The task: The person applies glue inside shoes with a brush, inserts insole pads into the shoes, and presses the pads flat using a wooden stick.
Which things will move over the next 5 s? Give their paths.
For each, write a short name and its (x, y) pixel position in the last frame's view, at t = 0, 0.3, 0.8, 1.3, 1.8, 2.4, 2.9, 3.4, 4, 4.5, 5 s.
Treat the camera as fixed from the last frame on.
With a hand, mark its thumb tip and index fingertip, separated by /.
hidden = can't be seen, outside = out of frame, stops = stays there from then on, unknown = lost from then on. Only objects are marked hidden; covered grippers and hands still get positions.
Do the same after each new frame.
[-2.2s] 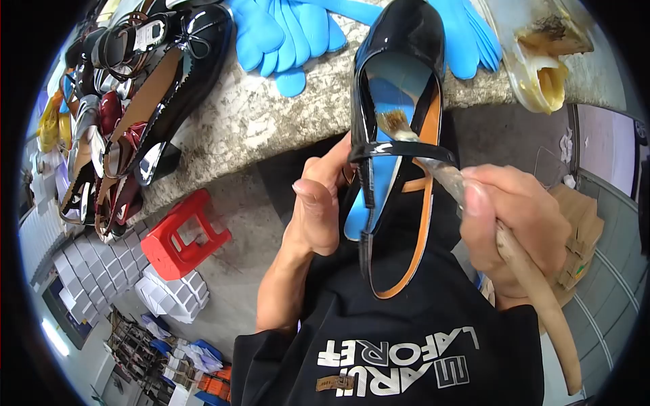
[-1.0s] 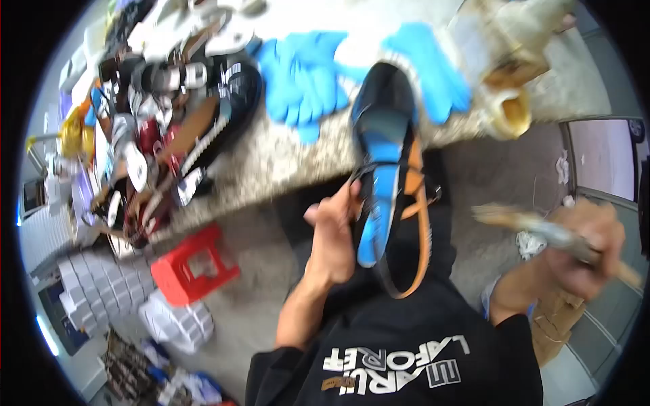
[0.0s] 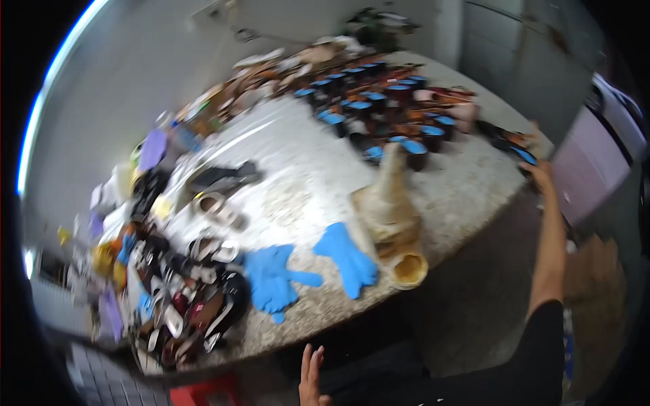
wooden-handled glue brush: hidden hidden (502, 328) (456, 345) (428, 349) (343, 353) (331, 341) (467, 297) (548, 265) (339, 375) (337, 345)
black double-strap slingback shoe: (193, 269) (193, 269) (192, 269) (171, 256) (194, 279) (223, 308) (312, 334) stops
left hand: (328, 397)/(320, 350) (286, 314)/(271, 295) (201, 279)/(200, 277) (176, 270)/(170, 277) (201, 303)/(171, 304) (234, 346)/(194, 320) (282, 356)/(305, 341) (279, 363)/(296, 338) (270, 370)/(303, 338) (272, 362)/(301, 335) (263, 362)/(300, 333)
right hand: (523, 163)/(531, 164) (534, 191)/(539, 185) (507, 306)/(500, 296) (433, 345)/(415, 330) (407, 348)/(390, 342) (313, 353)/(308, 348) (341, 349)/(340, 344) (435, 280)/(434, 276) (507, 283)/(498, 277) (341, 373)/(347, 372) (320, 324)/(325, 331)

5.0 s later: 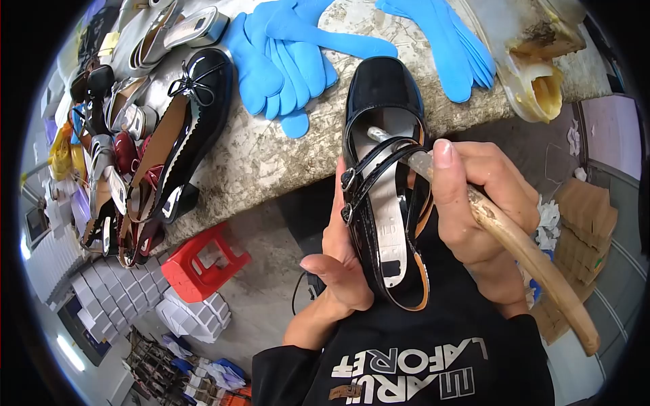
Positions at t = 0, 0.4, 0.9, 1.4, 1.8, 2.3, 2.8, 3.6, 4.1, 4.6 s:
wooden-handled glue brush: (493, 216) (494, 217) (463, 280) (445, 312) (455, 289) (513, 293) (460, 257) (470, 313) (454, 291) (460, 308)
black double-strap slingback shoe: (386, 173) (386, 176) (383, 185) (365, 201) (374, 197) (386, 194) (408, 167) (401, 185) (408, 181) (407, 181)
left hand: (285, 268)/(344, 162) (261, 263)/(342, 157) (252, 251)/(341, 156) (262, 246)/(333, 151) (270, 243)/(339, 147) (306, 278)/(336, 153) (387, 308)/(356, 169) (351, 304)/(342, 173) (374, 302)/(348, 170) (369, 305)/(339, 175)
right hand: (445, 149)/(452, 168) (456, 167)/(459, 189) (474, 262)/(467, 261) (443, 322)/(461, 304) (432, 319)/(429, 297) (455, 279)/(463, 257) (437, 190)/(447, 179) (478, 320)/(486, 315) (449, 284)/(456, 274) (462, 310)/(466, 302)

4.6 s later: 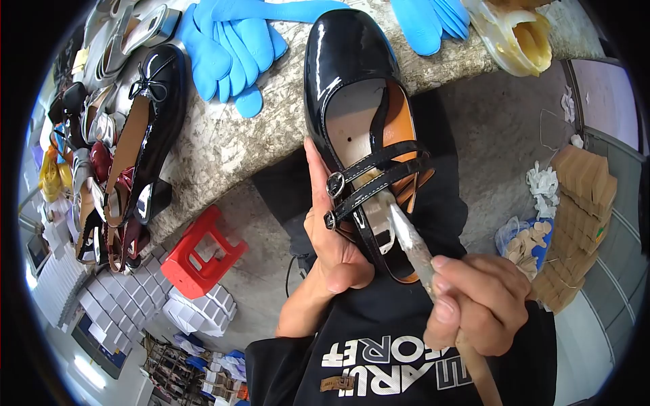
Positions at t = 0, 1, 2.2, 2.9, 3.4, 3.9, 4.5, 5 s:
wooden-handled glue brush: (442, 296) hidden (332, 205) (319, 236) (313, 231) (284, 185) (282, 162) (606, 148)
black double-strap slingback shoe: (368, 147) (307, 152) (318, 154) (328, 144) (328, 138) (313, 140) (317, 147) (310, 152)
blue insole pad: (284, 10) outside (321, 236) (325, 210) (323, 200) (314, 201) (315, 190) (319, 181)
left hand: (326, 296)/(298, 150) (265, 196)/(337, 174) (289, 226)/(312, 211) (309, 232)/(324, 204) (346, 231)/(336, 200) (342, 234)/(344, 201) (343, 232)/(341, 198) (344, 251)/(337, 207)
right hand: (444, 300)/(450, 287) outside (320, 229)/(338, 212) (345, 214)/(323, 213) (335, 213)/(325, 206) (327, 197)/(262, 110) (333, 142)/(268, 108) (543, 224)/(495, 101)

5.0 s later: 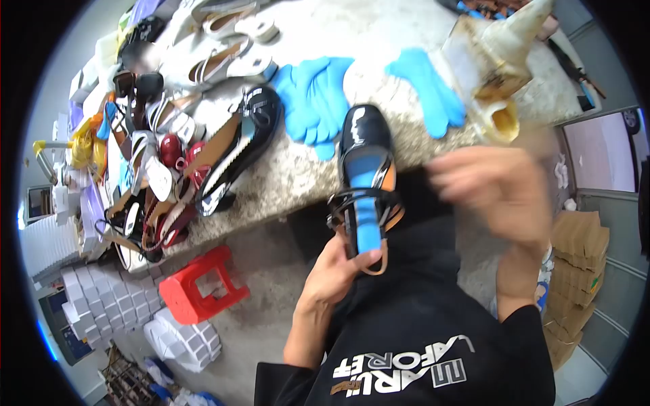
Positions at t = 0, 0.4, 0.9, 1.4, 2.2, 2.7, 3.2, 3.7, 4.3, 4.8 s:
wooden-handled glue brush: (508, 157) (576, 168) (600, 173) (479, 258) (416, 252) (420, 236) (413, 286) (469, 257) (578, 239) (590, 249)
black double-strap slingback shoe: (366, 188) (372, 179) (370, 186) (370, 186) (352, 194) (356, 192) (371, 188) (374, 187) (493, 136) (519, 122)
blue insole pad: (367, 208) (375, 202) (368, 211) (366, 211) (342, 217) (349, 217) (364, 215) (368, 212) (482, 172) (512, 157)
left hand: (380, 252)/(375, 228) (362, 243)/(373, 217) (297, 234)/(354, 202) (301, 228)/(360, 188) (287, 209)/(350, 186) (298, 208)/(360, 185) (315, 228)/(352, 184) (319, 241)/(353, 186) (458, 278)/(432, 131) (507, 233)/(487, 131)
right hand: (480, 187)/(462, 154) (568, 146)/(553, 147) (603, 173)/(595, 171) (493, 267)/(500, 243) (408, 229)/(413, 237) (404, 254)/(399, 236) (410, 252)/(412, 251) (450, 222)/(446, 230) (549, 207)/(533, 190) (560, 241)/(550, 194)

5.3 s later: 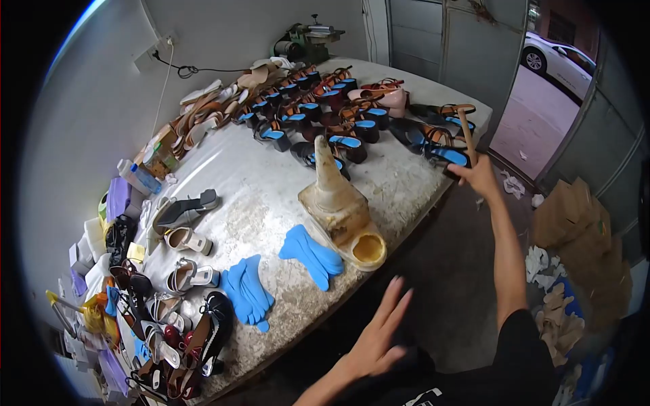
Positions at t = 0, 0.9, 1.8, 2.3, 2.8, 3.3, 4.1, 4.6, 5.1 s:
wooden-handled glue brush: (470, 147) (441, 186) (452, 188) (460, 187) (467, 186) (461, 184) (453, 186) (441, 195) (335, 370)
black double-strap slingback shoe: (429, 144) hidden hidden hidden hidden hidden (432, 131) stops
bunch of black heeled shoes: (130, 284) (130, 284) (137, 281) (139, 285) (128, 285) (120, 279) (171, 315) stops
pink flat shoe: hidden hidden hidden hidden (135, 268) (133, 270) (131, 274) (123, 276) (113, 312)
left hand: (403, 352)/(403, 291) (115, 318)/(109, 314) (138, 266)/(115, 278) (140, 275)/(127, 284) (120, 276)/(110, 278) (121, 279)/(112, 260) (141, 288)/(133, 277) (124, 274)/(115, 269) (65, 338)/(56, 317)
right hand: (452, 168)/(459, 152) (415, 195)/(418, 185) (433, 187)/(441, 183) (442, 187)/(450, 183) (442, 183)/(452, 182) (441, 184)/(451, 187) (437, 186)/(439, 181) (431, 192)/(434, 192) (316, 352)/(310, 302)

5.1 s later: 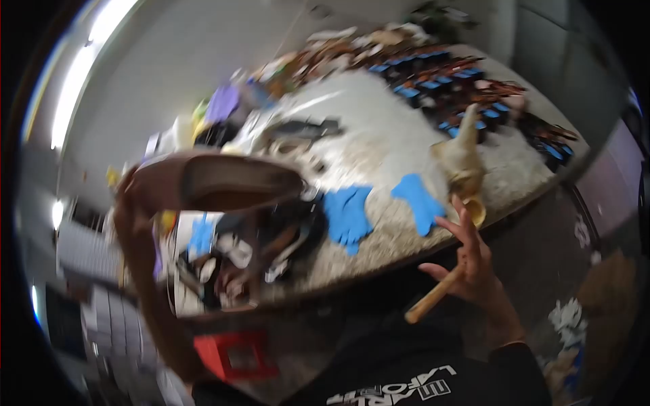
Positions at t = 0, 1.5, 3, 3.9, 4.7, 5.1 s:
wooden-handled glue brush: (447, 284) (538, 241) (412, 260) (406, 285) (422, 244) (420, 287)
pink flat shoe: (218, 183) (380, 254) (376, 263) (379, 272) (382, 269) (391, 263)
left hand: (144, 189)/(142, 168) (400, 306)/(376, 274) (405, 311)/(349, 272) (392, 310)/(343, 267) (402, 310)/(347, 269) (415, 309)/(371, 270)
right hand: (427, 269)/(464, 210) (551, 234)/(530, 233) (397, 246)/(402, 250) (409, 272)/(409, 278) (423, 307)/(412, 287) (404, 269)/(406, 259)

